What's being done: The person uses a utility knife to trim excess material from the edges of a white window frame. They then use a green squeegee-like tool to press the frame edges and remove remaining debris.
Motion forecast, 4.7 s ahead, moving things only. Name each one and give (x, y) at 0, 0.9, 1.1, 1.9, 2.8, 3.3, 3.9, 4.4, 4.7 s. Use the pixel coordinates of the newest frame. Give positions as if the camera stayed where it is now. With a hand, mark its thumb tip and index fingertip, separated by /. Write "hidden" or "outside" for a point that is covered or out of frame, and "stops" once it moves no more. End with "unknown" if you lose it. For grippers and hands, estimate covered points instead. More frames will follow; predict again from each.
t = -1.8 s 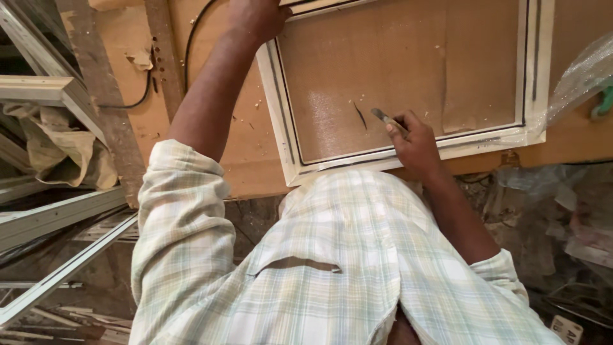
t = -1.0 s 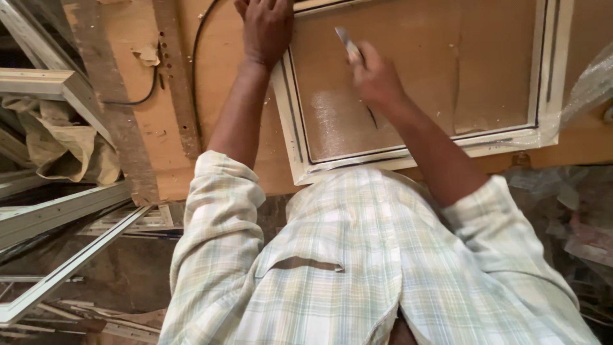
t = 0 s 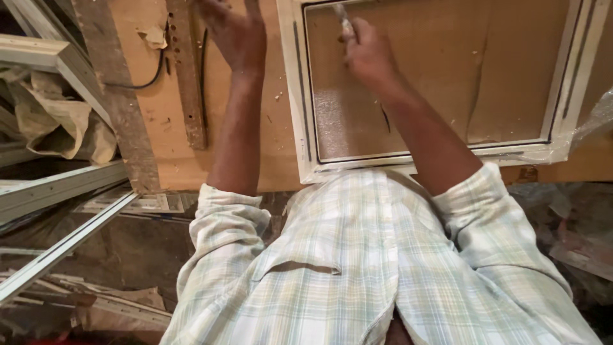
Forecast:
utility knife: (346, 24) (311, 26) (310, 22) (311, 24) (330, 40) (325, 14) (331, 6) (352, 19) (325, 22)
white window frame with mesh: (441, 79) (436, 67) (435, 65) (436, 75) (438, 71) (443, 67) (446, 64) (447, 65) (443, 61)
right hand: (345, 29)/(343, 37) (314, 23)/(316, 26) (312, 23)/(316, 23) (313, 30)/(315, 34) (330, 42)/(329, 52) (330, 16)/(337, 19) (337, 11)/(346, 4) (356, 22)/(353, 32) (330, 25)/(332, 32)

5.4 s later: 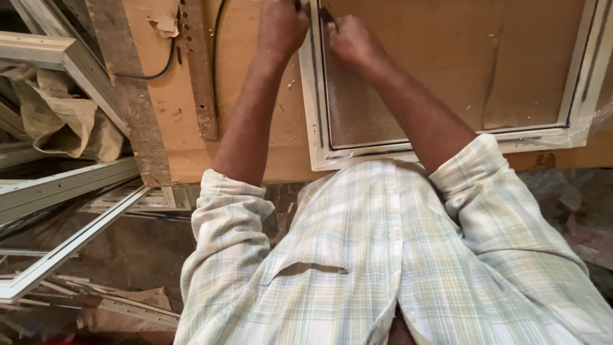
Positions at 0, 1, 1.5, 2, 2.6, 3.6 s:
utility knife: (330, 23) (347, 67) (338, 75) (344, 111) (352, 100) (341, 106)
white window frame with mesh: (448, 58) (446, 58) (442, 66) (442, 81) (446, 86) hidden
translucent mesh strip: hidden (335, 46) (334, 55) (342, 65) (350, 76) hidden
left hand: (301, 8)/(298, 5) (320, 47)/(311, 46) (315, 46)/(311, 45) unknown
right hand: (331, 26)/(334, 38) (348, 68)/(348, 68) (334, 74)/(339, 78) (343, 110)/(347, 118) (353, 101)/(355, 108) (343, 108)/(346, 112)

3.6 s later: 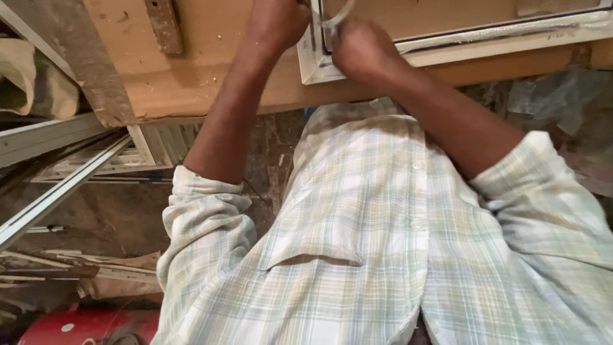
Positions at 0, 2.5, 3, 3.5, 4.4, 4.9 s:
green roller tool: hidden hidden hidden outside outside (382, 8)

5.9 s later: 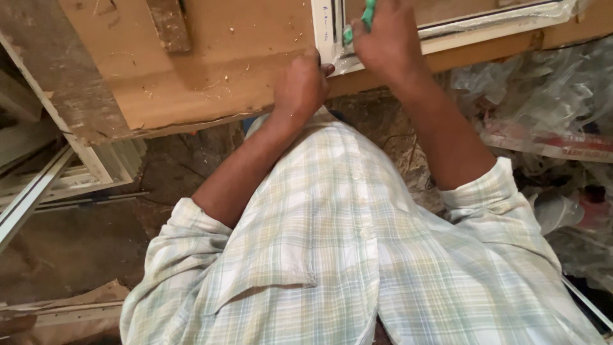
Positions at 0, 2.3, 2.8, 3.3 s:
white window frame with mesh: (445, 5) outside outside outside
left hand: (329, 65)/(316, 68) outside outside outside

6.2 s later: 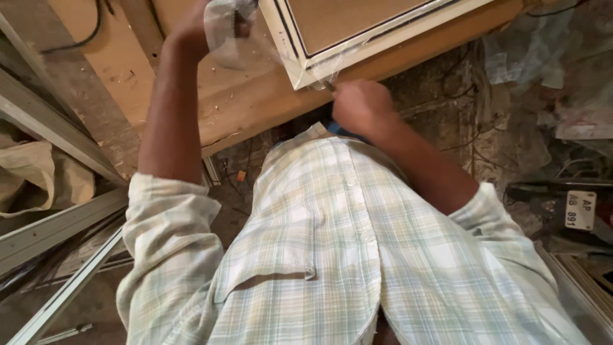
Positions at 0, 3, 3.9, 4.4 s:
green roller tool: hidden (299, 50) (243, 71) (238, 75)
white window frame with mesh: (374, 10) (374, 10) outside outside
translucent mesh strip: (226, 34) (205, 166) stops
right hand: (342, 100)/(345, 102) (293, 48)/(304, 30) (234, 71)/(248, 61) (237, 91)/(234, 81)

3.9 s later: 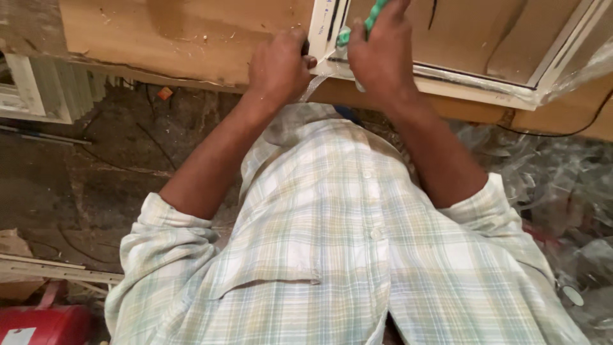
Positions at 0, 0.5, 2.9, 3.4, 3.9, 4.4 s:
green roller tool: (369, 19) (408, 27) outside outside outside outside
white window frame with mesh: (465, 24) (475, 29) (425, 14) outside outside outside
left hand: (312, 57)/(304, 50) (319, 60)/(308, 53) outside outside outside outside
right hand: (363, 12)/(379, 13) (388, 41)/(397, 30) outside outside outside outside

